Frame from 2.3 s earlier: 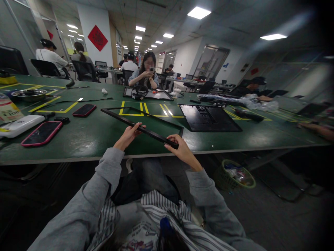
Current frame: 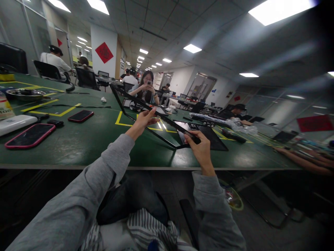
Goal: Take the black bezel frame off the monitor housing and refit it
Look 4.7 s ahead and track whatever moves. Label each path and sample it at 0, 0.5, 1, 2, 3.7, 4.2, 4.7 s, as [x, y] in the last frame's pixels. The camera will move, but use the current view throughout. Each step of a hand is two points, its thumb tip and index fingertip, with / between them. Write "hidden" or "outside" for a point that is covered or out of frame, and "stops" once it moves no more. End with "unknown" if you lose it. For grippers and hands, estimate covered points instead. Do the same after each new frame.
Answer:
black rectangular bezel frame: [154, 123] [151, 131] [148, 132] [134, 127] [138, 126] [134, 125] [134, 121]
black monitor housing: [204, 135] [204, 135] [204, 135] [204, 135] [204, 135] [204, 135] [195, 133]
left hand: [157, 107]/[156, 112] [145, 122]/[143, 125] [137, 134]/[136, 131] [110, 132]/[115, 130] [116, 135]/[115, 132] [116, 134]/[112, 133] [115, 131]/[111, 129]
right hand: [184, 134]/[186, 133] [164, 151]/[165, 142] [126, 154]/[129, 142] [154, 144]/[151, 139] [161, 137]/[161, 135] [175, 138]/[178, 133] [172, 142]/[170, 135]

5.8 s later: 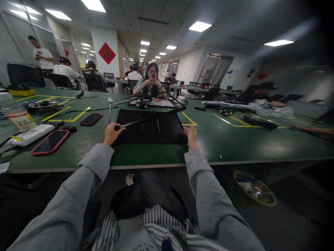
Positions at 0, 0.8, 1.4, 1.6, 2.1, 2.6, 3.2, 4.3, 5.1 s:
black rectangular bezel frame: [145, 108] [150, 123] [150, 123] [150, 123] [151, 121] [148, 121] stops
left hand: [124, 128]/[120, 127] [126, 138]/[122, 136] [116, 131]/[111, 125] [115, 131]/[113, 124] [116, 133]/[114, 123] [116, 129]/[113, 122] [115, 128]/[113, 121] [115, 128]/[112, 126] [115, 127]/[113, 128]
right hand: [192, 125]/[186, 125] [186, 132]/[186, 130] [187, 133]/[187, 130] [187, 132]/[186, 129] [188, 134]/[187, 132] [182, 132]/[183, 130] stops

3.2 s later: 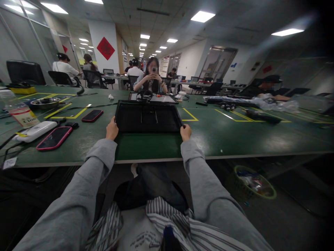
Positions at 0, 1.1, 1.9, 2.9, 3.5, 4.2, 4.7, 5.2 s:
left hand: [116, 125]/[114, 117] [116, 125]/[113, 123] [116, 123]/[115, 125] [116, 124]/[115, 125] [116, 123]/[115, 124] stops

